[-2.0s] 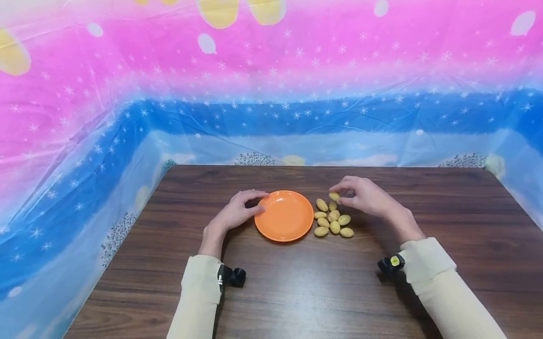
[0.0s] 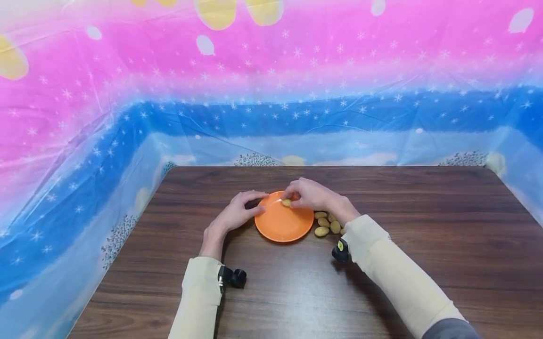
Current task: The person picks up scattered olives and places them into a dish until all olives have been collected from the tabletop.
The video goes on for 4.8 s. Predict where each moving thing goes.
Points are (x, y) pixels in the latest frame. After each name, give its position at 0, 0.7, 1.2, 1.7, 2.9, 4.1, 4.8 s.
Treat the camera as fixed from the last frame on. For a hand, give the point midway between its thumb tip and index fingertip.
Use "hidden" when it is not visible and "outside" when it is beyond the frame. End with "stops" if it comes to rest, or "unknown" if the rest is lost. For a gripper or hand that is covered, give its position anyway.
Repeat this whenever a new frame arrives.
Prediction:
yellow-green olive: (322, 205) (322, 205) (322, 205) hidden (322, 205) (310, 198) (298, 204)
right hand: (280, 201) (289, 197) (298, 197) (304, 199) (311, 202) (301, 196) (290, 202)

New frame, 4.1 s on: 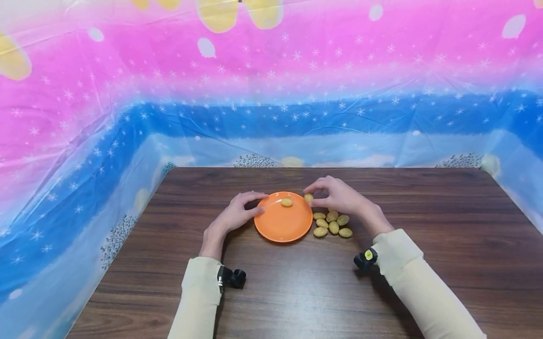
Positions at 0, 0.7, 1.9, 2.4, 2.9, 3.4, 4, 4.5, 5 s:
yellow-green olive: (309, 199) (297, 204) stops
right hand: (300, 197) (289, 203) (290, 203) (298, 202) (307, 201) (315, 202) (323, 202) stops

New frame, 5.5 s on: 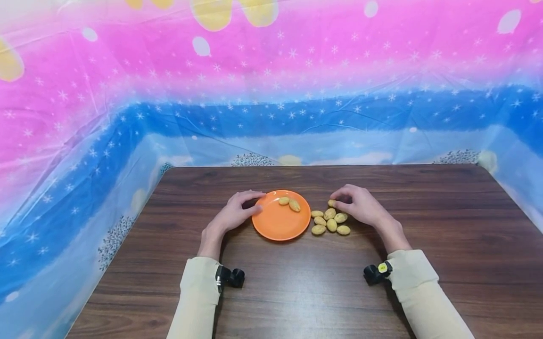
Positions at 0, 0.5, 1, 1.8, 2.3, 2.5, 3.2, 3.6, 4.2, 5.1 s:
yellow-green olive: (332, 202) (328, 200) (312, 203) (299, 217) stops
right hand: (324, 200) (320, 198) (305, 201) (292, 213) (293, 212) (299, 208) (313, 204) (318, 207) (325, 210) (331, 213)

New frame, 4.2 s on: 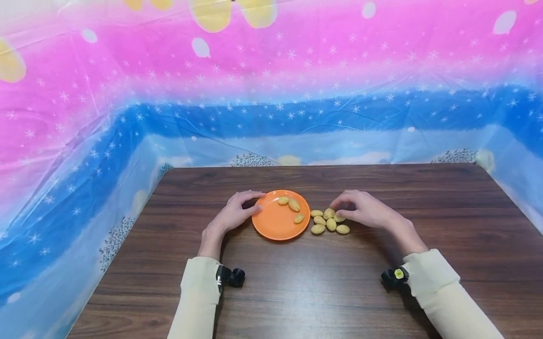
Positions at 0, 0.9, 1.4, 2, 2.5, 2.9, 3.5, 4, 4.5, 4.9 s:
yellow-green olive: (339, 218) (341, 218) (336, 212) (326, 211) (311, 213) (299, 216) (287, 222) stops
right hand: (325, 209) (330, 213) (328, 210) (317, 208) (303, 211) (291, 214) (280, 219) (277, 224) (283, 220) (291, 216)

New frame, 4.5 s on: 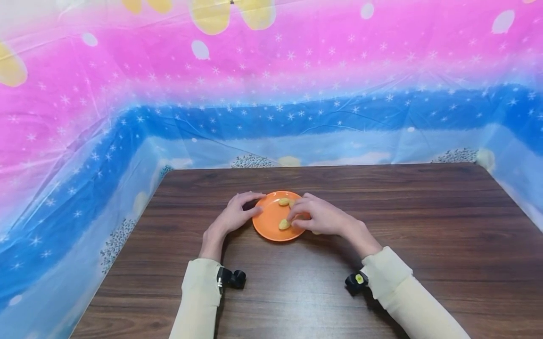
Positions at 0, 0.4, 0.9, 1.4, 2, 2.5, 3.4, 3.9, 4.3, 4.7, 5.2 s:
yellow-green olive: (344, 230) (344, 230) (344, 230) (344, 230) (344, 230) (344, 230) (343, 229) (341, 225) (337, 221) (328, 218) (318, 213)
right hand: (283, 221) (292, 216) (302, 216) (309, 217) (320, 216) (328, 221) (333, 226) (332, 222) (327, 218) (319, 216) (310, 212)

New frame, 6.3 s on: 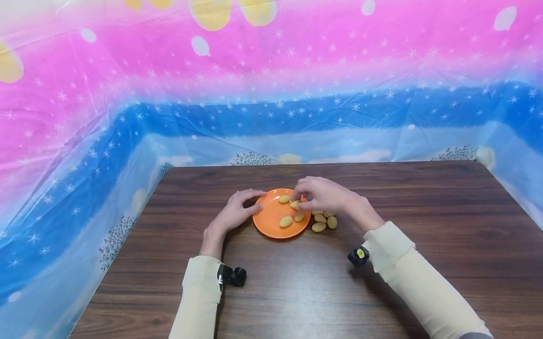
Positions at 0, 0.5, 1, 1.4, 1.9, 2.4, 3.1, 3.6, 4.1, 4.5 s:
yellow-green olive: (295, 204) (284, 202) (277, 201) stops
right hand: (288, 203) (278, 202) (271, 200) (266, 201) (266, 202) (272, 198) (284, 197) (292, 200) (301, 204) (309, 205)

